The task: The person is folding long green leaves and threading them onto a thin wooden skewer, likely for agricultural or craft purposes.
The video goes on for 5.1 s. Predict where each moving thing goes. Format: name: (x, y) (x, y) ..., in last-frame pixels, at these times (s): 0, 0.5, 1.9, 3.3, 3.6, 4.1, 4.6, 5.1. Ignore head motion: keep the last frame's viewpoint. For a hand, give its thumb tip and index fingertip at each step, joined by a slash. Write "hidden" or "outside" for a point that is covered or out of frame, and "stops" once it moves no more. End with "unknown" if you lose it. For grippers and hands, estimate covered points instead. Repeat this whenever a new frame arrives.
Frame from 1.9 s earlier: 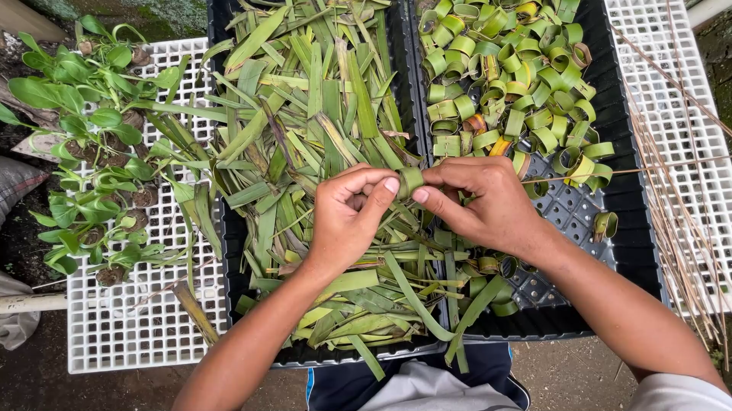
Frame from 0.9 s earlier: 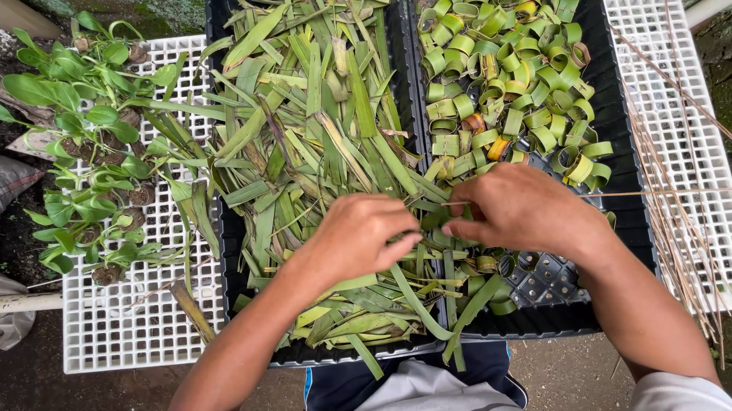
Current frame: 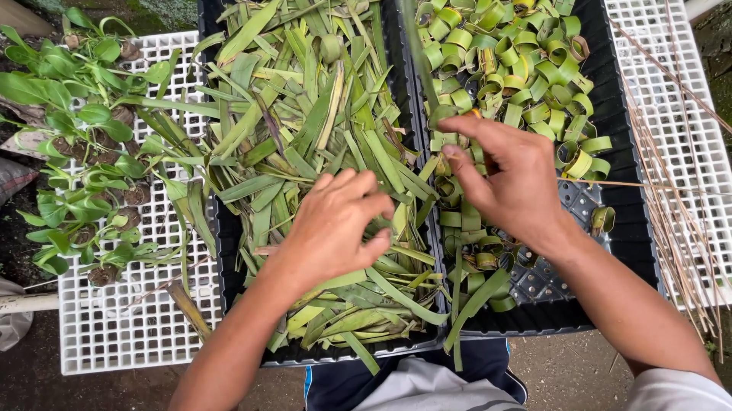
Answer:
thin wooden skewer: (595, 183) (589, 185) (583, 192) (515, 95) stops
light green leaf strip: hidden (386, 181) (344, 128) (344, 163) (369, 177) (395, 196) (410, 197) (406, 200)
narrow dark green leaf strip: (421, 63) (453, 97) stops
pale green leaf strip: hidden (407, 147) (422, 125) stops
left hand: (382, 234)/(384, 223) (374, 191)/(374, 191) (355, 163)/(357, 154) (346, 157)/(353, 142) (376, 177)/(382, 165) (387, 187)/(401, 170) (392, 188)/(410, 179) (384, 187)/(403, 184)
right hand: (449, 151)/(439, 131) (445, 164)/(433, 149) (422, 185)/(412, 177) (400, 220)/(386, 219) (396, 222)/(384, 229) (403, 216)/(415, 174) (410, 201)/(426, 165) (424, 193)/(426, 165)

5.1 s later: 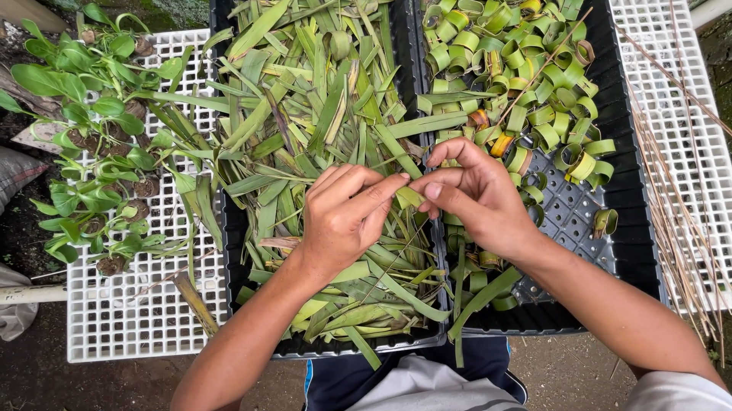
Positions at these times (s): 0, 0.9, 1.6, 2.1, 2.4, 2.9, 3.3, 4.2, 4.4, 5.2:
thin wooden skewer: (520, 95) (520, 95) (520, 95) (520, 95) (520, 95) (514, 106) (577, 194) (571, 218) (571, 217) (558, 163)
light green leaf strip: (409, 196) (409, 182) (404, 183) (404, 181) (371, 160) (388, 170) (392, 172) (399, 186) (402, 190) (401, 182)
left hand: (389, 183)/(407, 180) (407, 198)/(410, 192) (405, 196)/(408, 195) (408, 197)/(410, 184) (377, 171)/(383, 157) (389, 183)/(394, 168) (391, 189)/(396, 169) (390, 195)/(407, 185) (394, 198)/(411, 194) (397, 196)/(403, 193)
right hand: (427, 190)/(430, 163) (418, 198)/(422, 182) (411, 206)/(418, 168) (413, 202)/(430, 180) (384, 278)/(377, 274) (392, 267)/(379, 267) (416, 206)/(422, 201) (421, 196)/(416, 202) (417, 199)/(415, 205) (413, 189)/(412, 191)

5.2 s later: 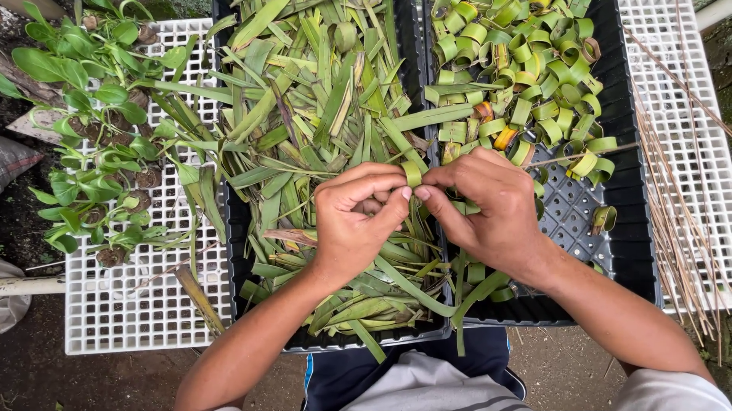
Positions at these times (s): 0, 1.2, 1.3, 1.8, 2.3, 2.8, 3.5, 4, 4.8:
thin wooden skewer: (566, 158) (571, 179) (570, 209) (573, 136) (658, 235) (628, 224) (592, 212) (575, 218) (575, 216)
light green leaf strip: (411, 174) (405, 179) (395, 175) (409, 223) (457, 172) hidden hidden hidden hidden
green leaf strip: hidden hidden hidden hidden hidden hidden (397, 225) (405, 197) (438, 214)
left hand: (406, 188)/(412, 185) (410, 189)/(407, 185) (397, 184)/(398, 182) (408, 242)/(411, 232) (446, 174)/(456, 179) (473, 259)/(438, 247) (397, 164)/(402, 170) (395, 173)/(410, 172) (419, 208)/(438, 207)
right hand: (422, 181)/(421, 183) (422, 187)/(419, 191) (429, 187)/(424, 185) (463, 203)/(455, 209) (522, 203)/(520, 209) (586, 213)/(585, 222) (430, 233)/(428, 234) (417, 252)/(405, 256) (441, 213)/(462, 190)

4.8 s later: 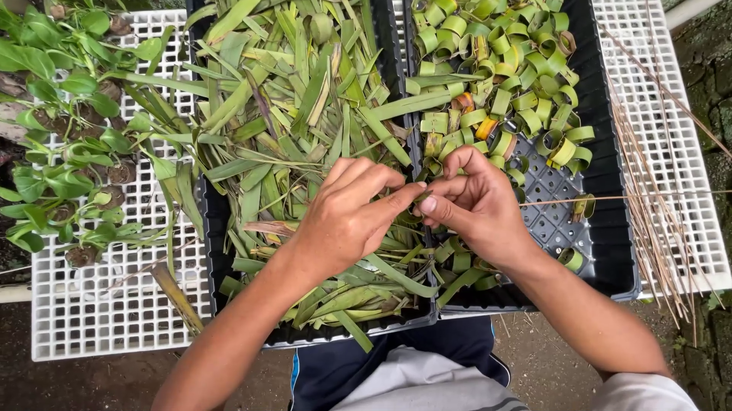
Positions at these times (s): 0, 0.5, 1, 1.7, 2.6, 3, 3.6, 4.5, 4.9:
green leaf strip: (420, 201) (419, 208) (418, 209) (422, 211) (415, 208) (413, 206) (396, 171) (373, 157) (380, 170)
left hand: (400, 193)/(419, 192) (406, 192)/(419, 193) (403, 191)/(418, 193) (409, 198)/(424, 199) (401, 195)/(420, 195) (403, 192)/(422, 189) (395, 187)/(400, 173) (371, 175)/(376, 156) (375, 181)/(386, 169)
right hand: (423, 200)/(444, 177) (423, 210)/(443, 192) (422, 213)/(443, 188) (426, 210)/(450, 185) (423, 207)/(450, 186) (420, 208)/(451, 187) (414, 192)/(444, 181) (398, 173)/(390, 170) (399, 184)/(396, 180)

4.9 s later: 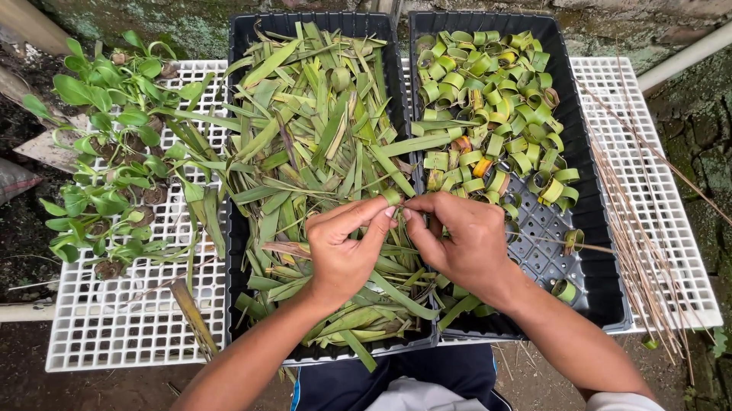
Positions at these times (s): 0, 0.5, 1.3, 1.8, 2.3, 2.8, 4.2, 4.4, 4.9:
thin wooden skewer: (547, 240) (543, 250) (536, 177) (534, 175) (540, 196) (544, 222) (580, 218) (544, 207) (512, 195)
green leaf strip: (392, 198) (396, 193) (400, 202) (402, 205) (404, 200) (379, 189) hidden hidden hidden
left hand: (387, 207)/(398, 196) (388, 205)/(400, 190) (392, 214)/(398, 210) (393, 216)/(399, 212) (397, 217)/(399, 202) (378, 203)/(377, 195) (379, 195)/(390, 179) (381, 130)/(386, 121) (373, 78)/(371, 79)
right hand: (408, 210)/(406, 207) (409, 203)/(402, 205) (405, 209)/(407, 214) (407, 209)/(407, 210) (413, 204)/(410, 210) (421, 203)/(414, 204) (439, 340)/(465, 298) (448, 370)/(474, 332) (472, 339)/(466, 302)

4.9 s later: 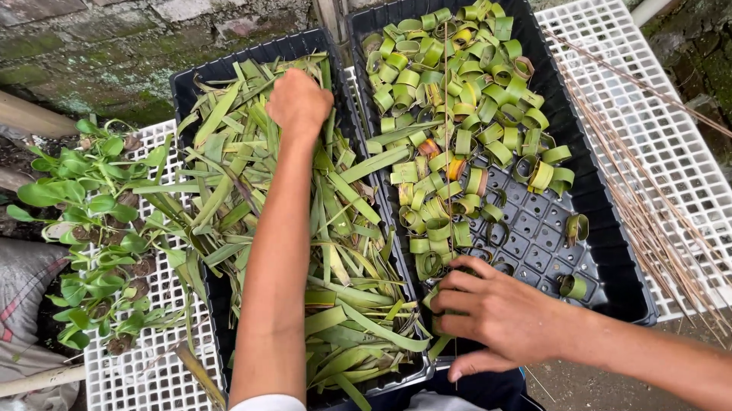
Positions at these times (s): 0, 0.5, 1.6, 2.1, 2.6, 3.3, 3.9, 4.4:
dark green leaf strip: (325, 75) (341, 118) (288, 163) (288, 163) (288, 163) (288, 163) (288, 163) hidden
long green leaf strip: hidden hidden hidden (295, 213) (238, 265) (169, 275) (169, 275) hidden
short green leaf strip: hidden hidden hidden hidden hidden (380, 248) (368, 221) hidden
left hand: (325, 99)/(320, 101) (320, 157)/(322, 155) (281, 188)/(210, 142) (299, 190)/(263, 149) (312, 195)/(318, 183) (294, 184)/(210, 141) (363, 246)/(369, 229) (309, 191)/(216, 143)
right hand: (448, 383)/(448, 331) (378, 187)/(375, 156) (378, 201)/(371, 187) (387, 176)/(377, 156) (369, 205)/(367, 196) (383, 238)/(379, 241) (373, 211)/(364, 172) (354, 343)/(333, 312)

